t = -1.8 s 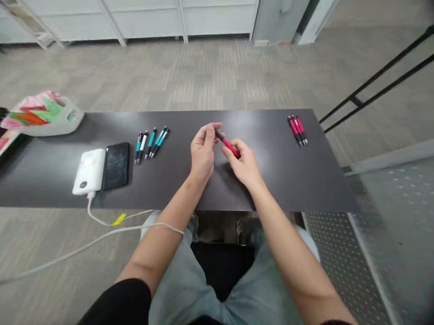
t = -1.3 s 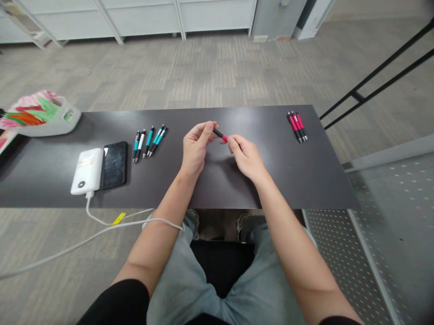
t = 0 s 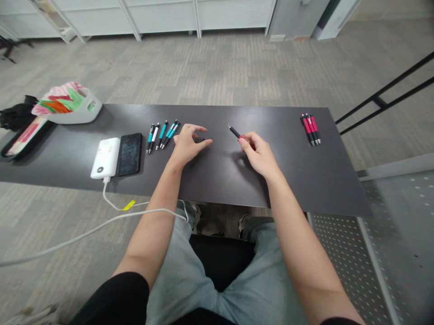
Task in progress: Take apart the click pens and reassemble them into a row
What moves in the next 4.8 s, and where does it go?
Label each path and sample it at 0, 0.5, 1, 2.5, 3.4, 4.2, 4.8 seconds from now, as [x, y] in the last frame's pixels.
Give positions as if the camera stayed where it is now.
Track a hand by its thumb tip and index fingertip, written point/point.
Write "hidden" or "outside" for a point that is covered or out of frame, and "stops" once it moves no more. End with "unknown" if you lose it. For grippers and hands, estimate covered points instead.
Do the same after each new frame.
pink pen barrel: [244, 140] [229, 139] [233, 140] [243, 144] [246, 142] [243, 144] [261, 144]
black pen grip section: [235, 132] [224, 129] [226, 129] [233, 132] hidden hidden hidden
small metal pen tip: [229, 126] [220, 122] hidden hidden hidden hidden hidden
small pen spring: hidden hidden hidden hidden [236, 132] [230, 136] [224, 139]
left hand: [213, 141]/[207, 131] [228, 124]/[231, 130] [232, 125]/[229, 130] [236, 128]/[233, 129] [216, 145]/[221, 144] [237, 139]/[235, 138] [220, 132]/[224, 130]
right hand: [234, 138]/[239, 143] [226, 134]/[225, 149] [224, 140]/[232, 139] [235, 142]/[236, 143] [239, 140]/[242, 144] [232, 142]/[237, 147] [245, 140]/[250, 143]

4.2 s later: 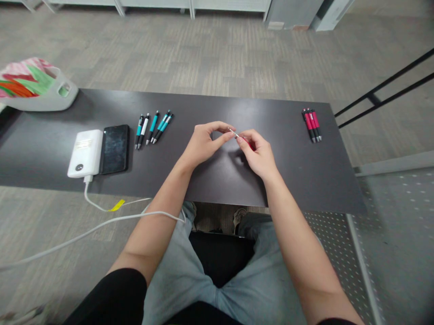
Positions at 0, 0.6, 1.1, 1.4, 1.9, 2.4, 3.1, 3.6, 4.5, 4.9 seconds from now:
pink pen barrel: [244, 139] [263, 140] [259, 141] [253, 142] [256, 136] [262, 131] [250, 133] [247, 138] [246, 136] [251, 133]
black pen grip section: hidden hidden [211, 135] hidden hidden hidden [216, 143] [207, 136] stops
white ink refill: [235, 133] [246, 130] [243, 132] [236, 136] [225, 114] [230, 142] [221, 136] stops
small pen spring: [231, 130] [222, 134] [217, 136] stops
left hand: [238, 134]/[235, 133] [219, 125]/[223, 123] [214, 141]/[220, 134] [228, 144]/[227, 131] [220, 114]/[222, 114] [227, 149]/[234, 152] [224, 146]/[226, 146] [205, 144]/[209, 127] [213, 145]/[214, 130] [210, 135]/[209, 127]
right hand: [233, 137]/[237, 142] [246, 135]/[250, 139] [245, 137]/[248, 141] [240, 140]/[240, 144] [243, 132]/[246, 129] [252, 131]/[252, 125] [245, 135]/[244, 128] [239, 138]/[240, 139] [240, 136]/[240, 136] [246, 135]/[247, 134]

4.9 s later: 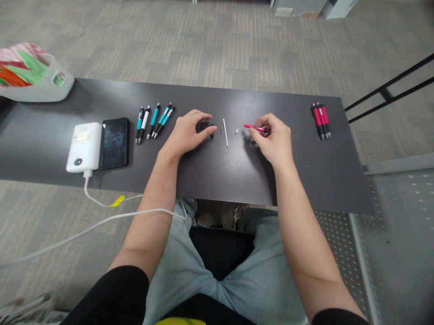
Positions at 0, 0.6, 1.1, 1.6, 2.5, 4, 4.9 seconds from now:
pink pen barrel: [256, 128] [246, 129] [246, 134] [246, 134] [246, 133] [259, 119] [255, 120]
left hand: [214, 130]/[213, 121] [201, 116]/[202, 117] [198, 116]/[200, 118] [192, 121]/[196, 121] [235, 133]/[238, 128] [235, 132]/[236, 127] [244, 156]/[243, 157]
right hand: [251, 131]/[253, 129] [246, 136]/[244, 132] [255, 134]/[252, 126] [262, 132]/[260, 127] [245, 137]/[249, 131] [254, 126]/[257, 123] [249, 127]/[251, 125]

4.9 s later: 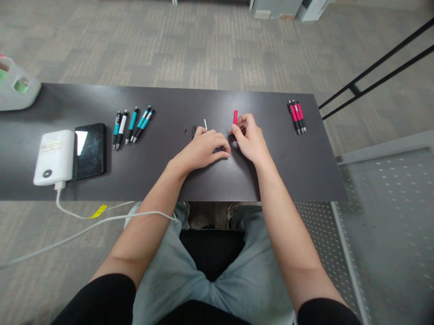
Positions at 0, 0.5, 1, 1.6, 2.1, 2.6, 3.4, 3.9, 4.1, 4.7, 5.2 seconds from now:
pink pen barrel: [235, 119] [220, 128] [221, 127] [233, 119] [236, 117] [235, 120] [219, 134] [218, 131] stops
white ink refill: [205, 125] [205, 125] [205, 125] [205, 125] [214, 142] [213, 126] [195, 124] [202, 120] stops
left hand: [228, 154]/[227, 156] [217, 117]/[210, 116] [219, 120]/[215, 113] [204, 130]/[202, 124] [217, 148]/[210, 143] [205, 132]/[204, 132] [208, 131]/[206, 115] [212, 119]/[201, 120] [212, 120]/[203, 120] [211, 117]/[203, 115] [209, 116]/[202, 116]
right hand: [230, 126]/[232, 124] [218, 136]/[220, 131] [218, 136]/[220, 131] [226, 124]/[234, 121] [228, 121]/[236, 121] [229, 126]/[236, 123] [218, 139]/[220, 136] stops

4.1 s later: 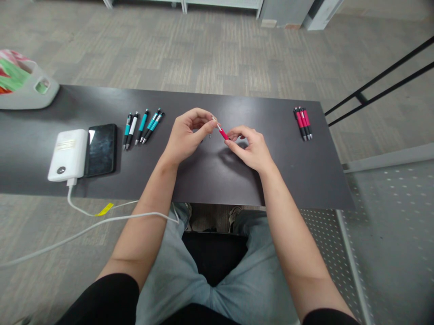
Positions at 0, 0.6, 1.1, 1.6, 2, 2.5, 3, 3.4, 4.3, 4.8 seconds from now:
white ink refill: [217, 124] [217, 123] [218, 124] [217, 124] [217, 123] [217, 122] [218, 123] [219, 120] [239, 129] [242, 128]
left hand: [222, 124]/[212, 124] [220, 122]/[212, 119] [218, 121]/[211, 120] [219, 123]/[212, 118] [220, 120]/[211, 117] [217, 120]/[211, 117] [217, 121]/[211, 116] [226, 130]/[218, 125] [231, 141]/[227, 132] [232, 140]/[229, 134]
right hand: [223, 142]/[225, 140] [224, 143]/[224, 139] [223, 143]/[224, 139] [222, 144]/[223, 140] [222, 144]/[222, 141] [222, 143]/[221, 140] [222, 143]/[221, 139] [222, 142]/[222, 138] [231, 134]/[232, 137] [235, 130]/[235, 135]

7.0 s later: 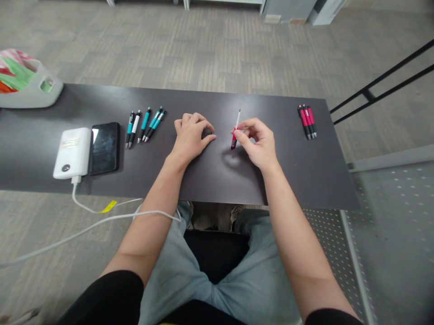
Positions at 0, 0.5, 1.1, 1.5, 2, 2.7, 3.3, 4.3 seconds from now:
black pen grip section: hidden [202, 133] [202, 133] [202, 133] [202, 133] [205, 120] [208, 125] [222, 129]
white ink refill: [238, 119] [226, 127] [223, 129] [224, 133] [224, 128] [225, 127] [223, 132] hidden
left hand: [211, 138]/[213, 133] [214, 111]/[204, 115] [221, 121]/[211, 116] [229, 132]/[221, 119] [203, 138]/[203, 125] [211, 125]/[208, 114] [216, 133]/[210, 121] [224, 131]/[213, 125]
right hand: [231, 133]/[236, 132] [223, 139]/[230, 138] [223, 141]/[229, 140] [224, 139]/[229, 139] [226, 138]/[229, 137] stops

